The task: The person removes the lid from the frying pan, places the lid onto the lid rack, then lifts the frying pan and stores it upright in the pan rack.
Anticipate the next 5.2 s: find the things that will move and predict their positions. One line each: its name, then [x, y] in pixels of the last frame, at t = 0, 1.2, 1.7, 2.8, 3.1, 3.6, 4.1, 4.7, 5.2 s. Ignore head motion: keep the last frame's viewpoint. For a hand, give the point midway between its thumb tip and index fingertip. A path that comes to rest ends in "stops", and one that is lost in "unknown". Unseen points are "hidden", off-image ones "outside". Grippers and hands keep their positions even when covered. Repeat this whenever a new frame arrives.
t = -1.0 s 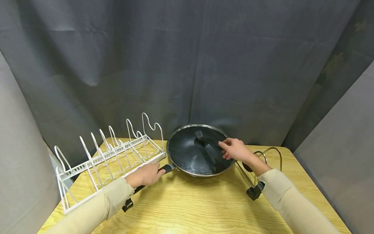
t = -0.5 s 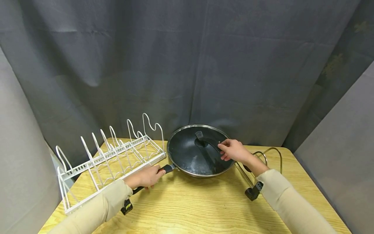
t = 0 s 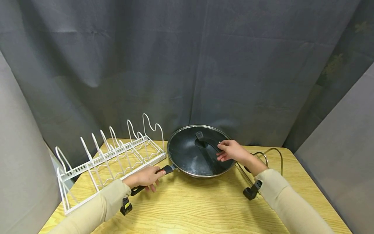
right hand: [222, 145] [219, 143] [218, 142] [212, 142] stops

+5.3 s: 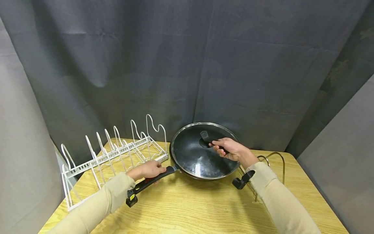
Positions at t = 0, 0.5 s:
left hand: [170, 170] [173, 160]

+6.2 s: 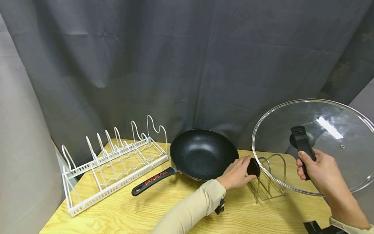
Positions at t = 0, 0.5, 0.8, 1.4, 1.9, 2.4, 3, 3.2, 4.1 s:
glass lid with black handle: [316, 147] [316, 147] [317, 147] [312, 147] [307, 151] [301, 154] [296, 158] [294, 158] [288, 161]
right hand: [300, 152] [301, 152] [301, 153] [295, 157] [289, 160] [285, 165] [281, 168] [279, 169] [274, 172]

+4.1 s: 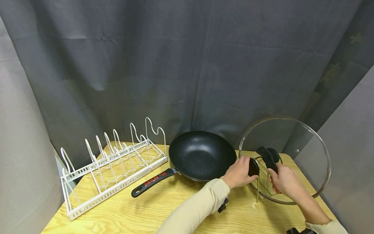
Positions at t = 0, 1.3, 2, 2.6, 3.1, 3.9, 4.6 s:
left hand: [257, 165] [258, 165] [258, 165] [259, 165] [259, 165] [247, 159] [226, 164]
right hand: [272, 171] [270, 166] [270, 167] [270, 166] [272, 166] [272, 160] [260, 162]

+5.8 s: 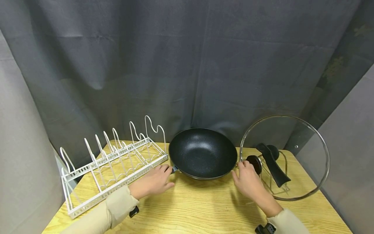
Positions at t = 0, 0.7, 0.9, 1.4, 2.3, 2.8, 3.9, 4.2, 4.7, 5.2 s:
left hand: [179, 173] [167, 178] [166, 178] [166, 179] [169, 184] [173, 186] [180, 189] stops
right hand: [239, 166] [233, 162] [232, 164] [233, 165] [235, 163] [236, 161] [237, 158] [237, 157] [234, 161] [232, 164]

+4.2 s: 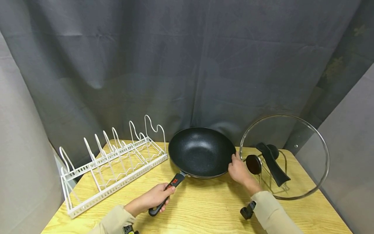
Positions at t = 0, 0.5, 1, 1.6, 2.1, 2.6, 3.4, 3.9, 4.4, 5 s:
left hand: [181, 189] [181, 189] [181, 189] [185, 193] [192, 196] [198, 197] [205, 197] [205, 201] stops
right hand: [236, 156] [233, 160] [231, 164] [233, 162] [234, 161] [235, 158] [236, 156] [231, 158] [226, 165] [214, 178]

